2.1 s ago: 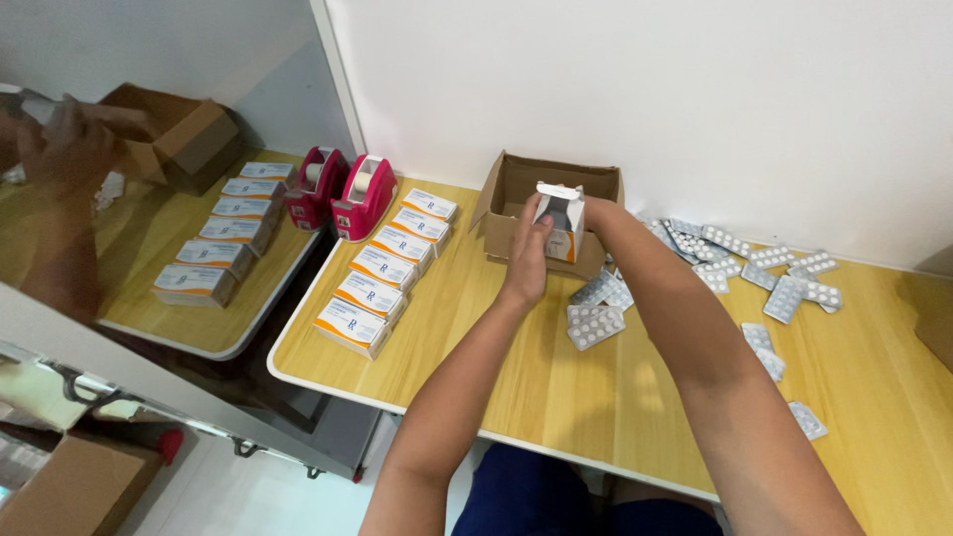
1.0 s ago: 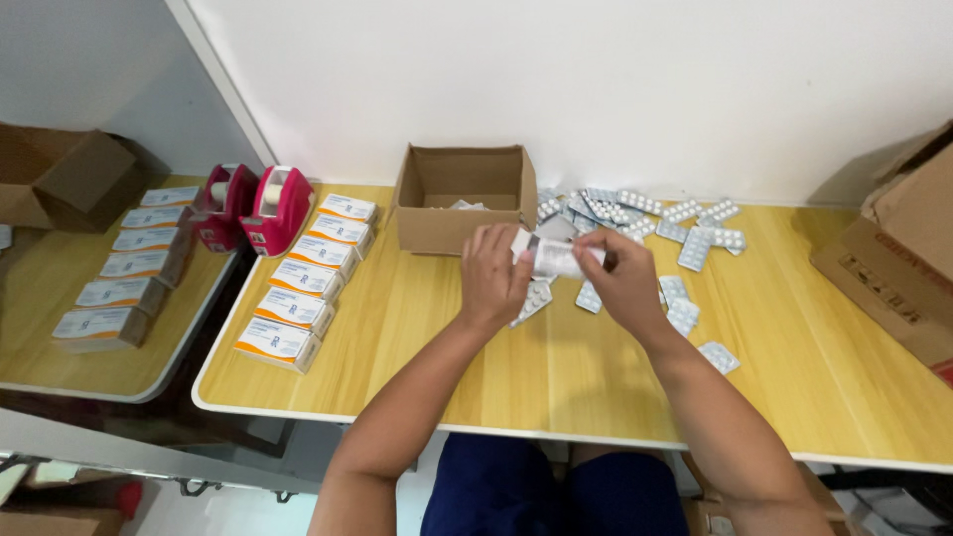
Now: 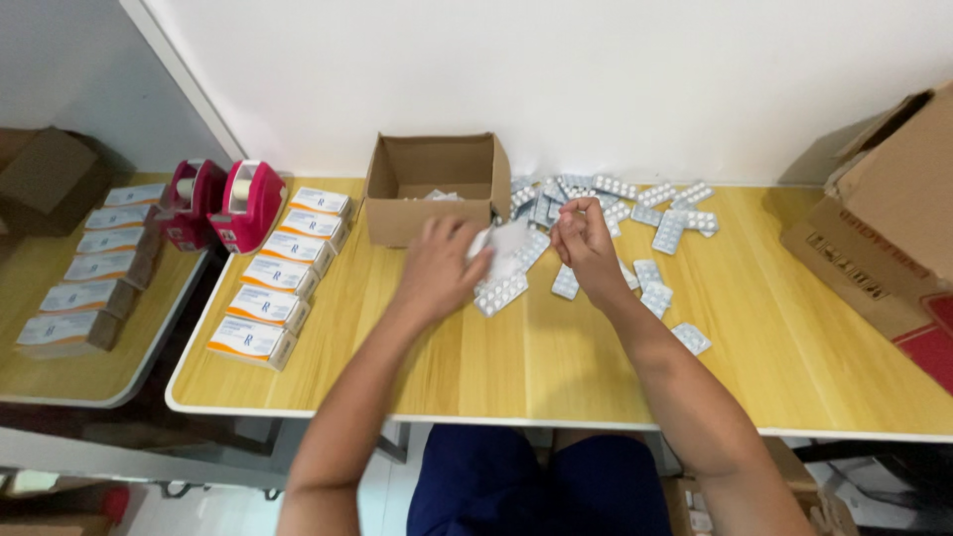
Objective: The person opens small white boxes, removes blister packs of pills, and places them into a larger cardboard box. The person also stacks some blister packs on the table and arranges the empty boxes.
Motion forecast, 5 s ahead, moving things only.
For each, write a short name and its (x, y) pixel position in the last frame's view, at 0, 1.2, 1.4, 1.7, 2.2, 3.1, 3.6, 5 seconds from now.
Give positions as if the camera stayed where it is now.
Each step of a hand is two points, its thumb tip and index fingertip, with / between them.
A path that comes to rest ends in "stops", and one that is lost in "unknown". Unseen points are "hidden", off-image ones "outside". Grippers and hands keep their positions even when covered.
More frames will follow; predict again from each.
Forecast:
white and orange medicine box: (488, 246) (371, 274) stops
stack of silver blister packs: hidden (483, 224) (470, 210) (461, 211) (505, 243) (524, 258) (530, 257) (538, 249)
left hand: (486, 252)/(476, 230) (481, 212)/(498, 202) (465, 196)/(480, 188) (478, 194)/(473, 190) (503, 224)/(509, 224) (518, 222)/(533, 238) (531, 230)/(539, 241) (568, 251)/(547, 232)
right hand: (558, 220)/(560, 217) (507, 290)/(506, 255) (517, 275)/(515, 256) (540, 254)/(549, 246) (593, 266)/(610, 247) (569, 282)/(563, 268) (559, 261)/(558, 254) (556, 270)/(568, 252)

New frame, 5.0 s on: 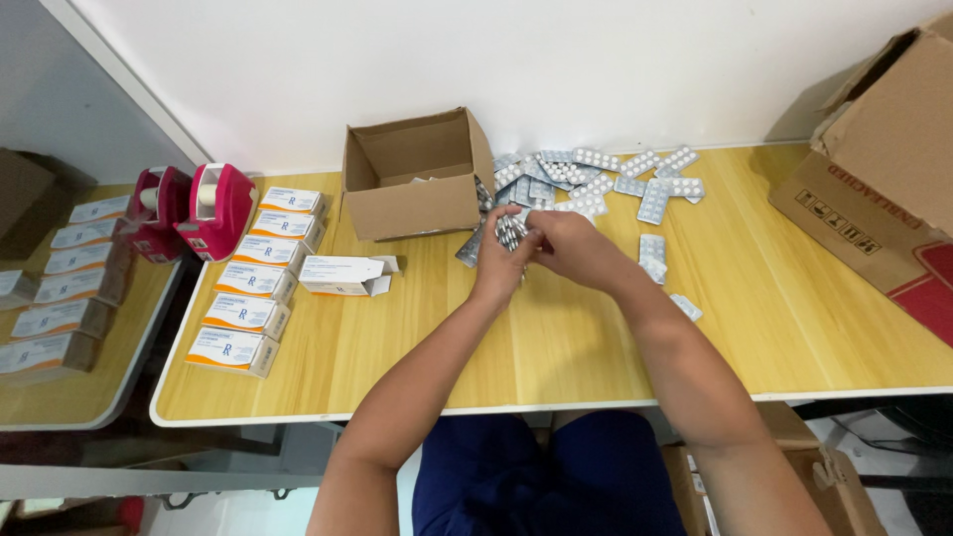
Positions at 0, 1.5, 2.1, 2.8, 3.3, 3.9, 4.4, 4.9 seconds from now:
right hand: (530, 252)/(541, 233) (573, 216)/(577, 215) (561, 209)/(554, 192) (525, 219)/(529, 218) (560, 189)/(552, 167) (552, 212)/(546, 213) (522, 238)/(503, 210) (515, 243)/(497, 224)

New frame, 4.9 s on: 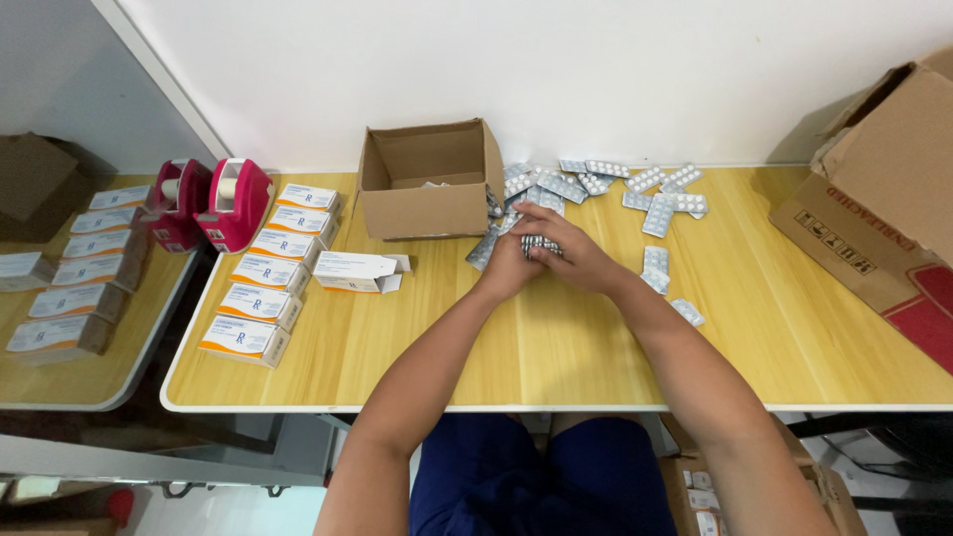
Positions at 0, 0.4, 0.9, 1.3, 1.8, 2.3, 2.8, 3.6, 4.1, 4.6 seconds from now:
white and orange medicine box: (357, 272) (357, 272) (357, 272) (357, 272) (367, 279) (459, 265) stops
stack of silver blister packs: (541, 246) (542, 244) (543, 238) (544, 236) (556, 250) (538, 263) (568, 236) (518, 225) stops
left hand: (547, 261)/(546, 226) (550, 262)/(542, 240) (553, 264)/(544, 231) (561, 256)/(526, 214) (391, 300)/(382, 247) (494, 294)/(477, 252) (585, 274)/(564, 222) (540, 224)/(515, 195) stops
right hand: (530, 253)/(513, 234) (529, 249)/(518, 236) (525, 260)/(518, 221) (524, 253)/(524, 232) (538, 242)/(535, 235) (515, 272)/(514, 255) (545, 252)/(544, 229) (554, 237)/(548, 225) (550, 237)/(547, 226) (547, 242)/(546, 228)

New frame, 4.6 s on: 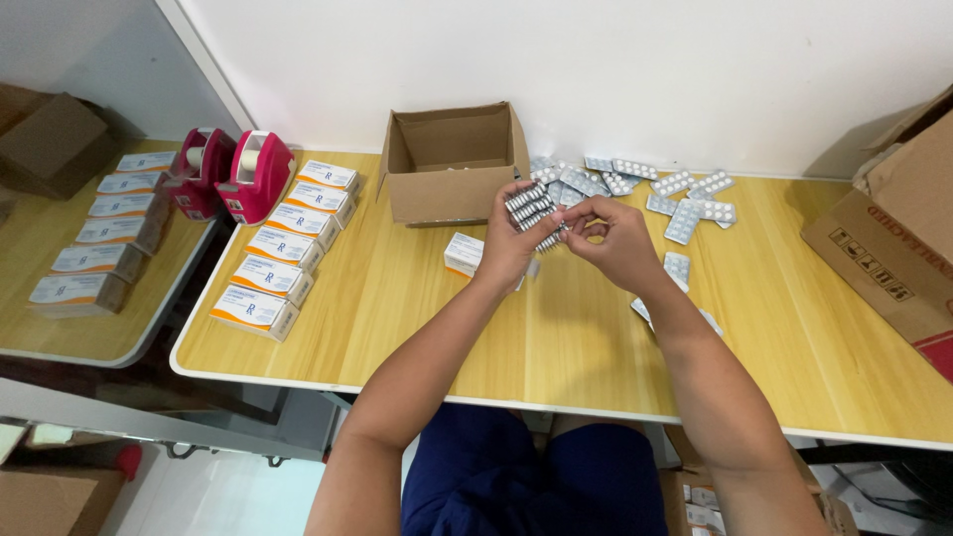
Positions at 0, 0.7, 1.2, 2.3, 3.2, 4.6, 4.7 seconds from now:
white and orange medicine box: (471, 256) (471, 256) (471, 256) (450, 238) (447, 248) (556, 232) (556, 230)
stack of silver blister packs: (535, 216) (535, 217) (530, 218) (498, 255) (499, 265) (561, 212) (560, 220)
left hand: (556, 216)/(531, 186) (557, 216)/(532, 187) (545, 212)/(522, 194) (454, 232)/(462, 223) (467, 241)/(477, 238) (555, 227)/(547, 208) (569, 237)/(551, 205)
right hand: (563, 235)/(564, 220) (552, 245)/(563, 220) (534, 255)/(552, 213) (519, 260)/(506, 267) (513, 265)/(510, 279) (570, 219)/(560, 196) (577, 212)/(566, 195)

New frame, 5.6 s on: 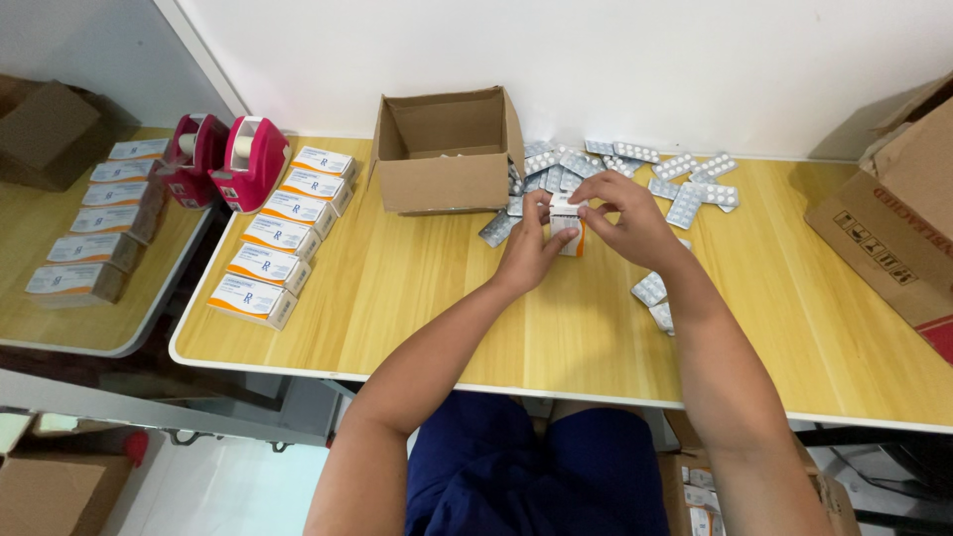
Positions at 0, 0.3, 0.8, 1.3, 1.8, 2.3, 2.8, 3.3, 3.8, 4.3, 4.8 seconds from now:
white and orange medicine box: (564, 226) (567, 227) (566, 228) (574, 226) (567, 222) (567, 215) (564, 227) (565, 227) (535, 220) (363, 325) (247, 364)
left hand: (576, 229)/(549, 199) (577, 231)/(552, 203) (577, 233)/(555, 202) (579, 242)/(579, 199) (576, 239)/(554, 193) (574, 238)/(550, 187) (570, 245)/(560, 207) (570, 241)/(550, 200) (537, 249)/(512, 192) (373, 343)/(366, 299) (264, 389)/(247, 327)
right hand: (582, 210)/(574, 200) (587, 216)/(578, 209) (585, 209)/(582, 199) (574, 224)/(581, 176) (600, 206)/(596, 186) (601, 210)/(593, 203) (580, 209)/(592, 172) (572, 221)/(566, 205) (567, 227)/(558, 189) (480, 311)/(464, 287) (369, 297)/(354, 272)

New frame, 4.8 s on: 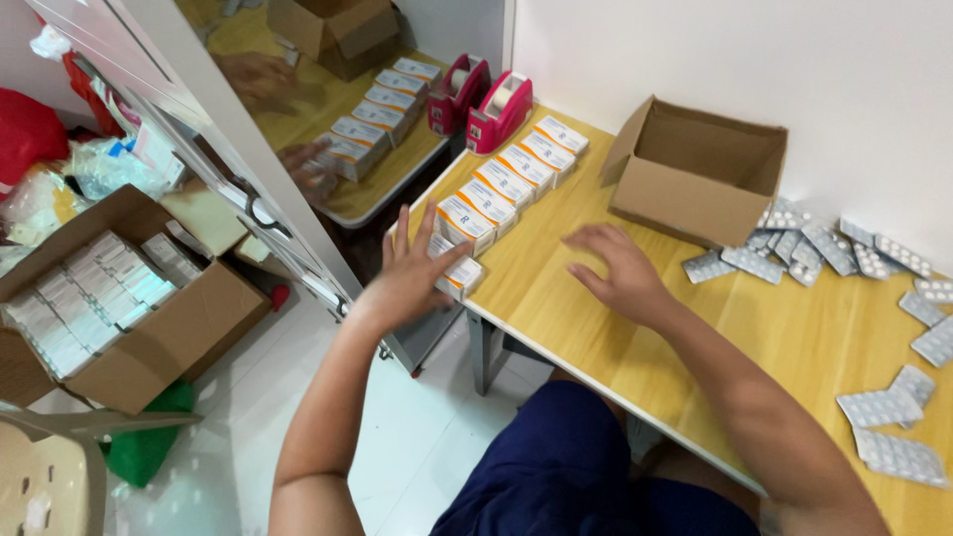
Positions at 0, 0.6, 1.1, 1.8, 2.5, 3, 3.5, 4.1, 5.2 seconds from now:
white and orange medicine box: (451, 272) (473, 250) (456, 218) stops
left hand: (450, 299)/(463, 243) (486, 257)/(471, 210) (512, 254)/(487, 205) outside outside outside outside outside outside
right hand: (574, 268)/(571, 240) (552, 146)/(566, 128) (544, 205)/(551, 168) outside outside outside outside outside outside

